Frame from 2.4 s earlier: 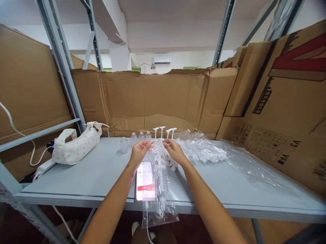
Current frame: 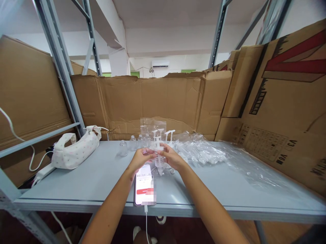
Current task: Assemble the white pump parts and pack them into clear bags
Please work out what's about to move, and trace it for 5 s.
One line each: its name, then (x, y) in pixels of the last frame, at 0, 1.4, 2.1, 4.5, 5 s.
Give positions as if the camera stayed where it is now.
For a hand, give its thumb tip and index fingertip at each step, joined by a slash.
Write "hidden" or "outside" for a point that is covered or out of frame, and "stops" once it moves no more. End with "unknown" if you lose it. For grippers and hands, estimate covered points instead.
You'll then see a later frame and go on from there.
clear plastic bag with syringe-style pump: (155, 146) (160, 149) (168, 143) (164, 169) (164, 168)
left hand: (157, 155)/(154, 154) (152, 148)/(149, 153) (155, 154)/(154, 157) (140, 142)/(141, 138) (140, 141)/(140, 138)
right hand: (158, 152)/(157, 145) (163, 146)/(163, 143) (173, 139)/(171, 138) (157, 164)/(159, 159) (157, 162)/(156, 161)

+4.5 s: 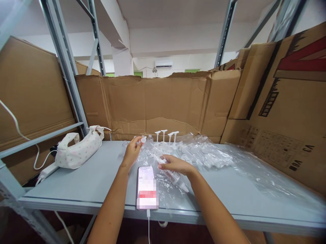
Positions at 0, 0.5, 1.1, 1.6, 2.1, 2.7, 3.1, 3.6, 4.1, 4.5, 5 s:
clear plastic bag with syringe-style pump: (167, 172) (167, 171) (167, 171) (168, 170) (167, 170) (160, 151) (166, 147) (191, 133) stops
small white plastic nozzles: (143, 140) (142, 139) (141, 140) (142, 143) (151, 156) (165, 176) hidden hidden hidden hidden hidden
left hand: (143, 143)/(144, 139) (143, 142)/(142, 140) (142, 142)/(142, 141) (141, 146)/(144, 142) (142, 146)/(145, 144) (152, 147)/(150, 152) (155, 151)/(155, 153) (171, 170)/(173, 164) (182, 178)/(178, 169) (178, 174)/(175, 167) (174, 170)/(175, 166)

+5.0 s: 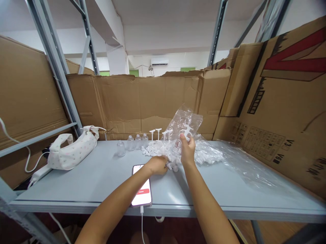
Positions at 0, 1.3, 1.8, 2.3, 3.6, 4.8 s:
clear plastic bag with syringe-style pump: (182, 134) (169, 143) (155, 169) (158, 168) (155, 155) (162, 176)
small white plastic nozzles: (168, 165) hidden (135, 136) (137, 139) hidden hidden
left hand: (168, 168)/(168, 164) (151, 153)/(154, 155) (135, 139)/(134, 139) (135, 141)/(134, 141) (154, 156)/(156, 152) (147, 148)/(149, 148)
right hand: (182, 135)/(184, 134) (172, 139)/(173, 138) (156, 161)/(159, 157) (157, 160)/(161, 155) (158, 152)/(158, 146) (165, 145)/(161, 140)

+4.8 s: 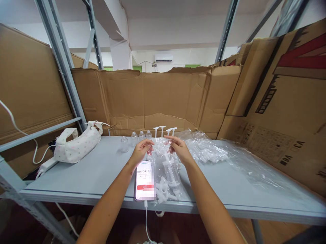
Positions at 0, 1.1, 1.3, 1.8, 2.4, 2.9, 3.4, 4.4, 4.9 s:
clear plastic bag with syringe-style pump: (166, 172) (165, 172) (165, 172) (165, 173) (167, 180) (167, 181) (168, 181) (166, 175) (166, 173)
left hand: (152, 144)/(153, 145) (153, 145)/(153, 147) (153, 145)/(154, 146) (153, 147)/(151, 138) (154, 151)/(155, 145) (154, 151)/(155, 145) (155, 152)/(154, 145) (156, 148)/(157, 150) (153, 144)/(156, 147)
right hand: (169, 142)/(165, 137) (167, 142)/(166, 141) (168, 142)/(167, 141) (168, 142)/(167, 138) (163, 147)/(162, 141) (161, 149)/(162, 141) (164, 149)/(164, 147) (168, 143)/(166, 143) (169, 141)/(166, 142)

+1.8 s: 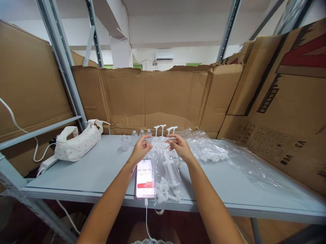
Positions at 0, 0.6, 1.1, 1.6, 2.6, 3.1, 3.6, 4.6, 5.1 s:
clear plastic bag with syringe-style pump: (165, 171) (167, 179) (168, 180) (168, 179) (167, 174) (167, 172) (167, 172) (166, 168) (164, 156)
left hand: (153, 146)/(151, 137) (155, 150)/(155, 144) (155, 150)/(156, 144) (155, 151)/(154, 144) (156, 147)/(157, 149) (153, 143)/(156, 146) (154, 144)/(156, 145) (150, 140)/(154, 140) (158, 149)/(162, 151)
right hand: (169, 141)/(167, 137) (164, 146)/(162, 140) (162, 148)/(163, 140) (164, 148)/(164, 146) (168, 142)/(166, 142) (170, 140)/(167, 141) (167, 143)/(166, 142) (167, 143)/(167, 146) (170, 138)/(169, 137)

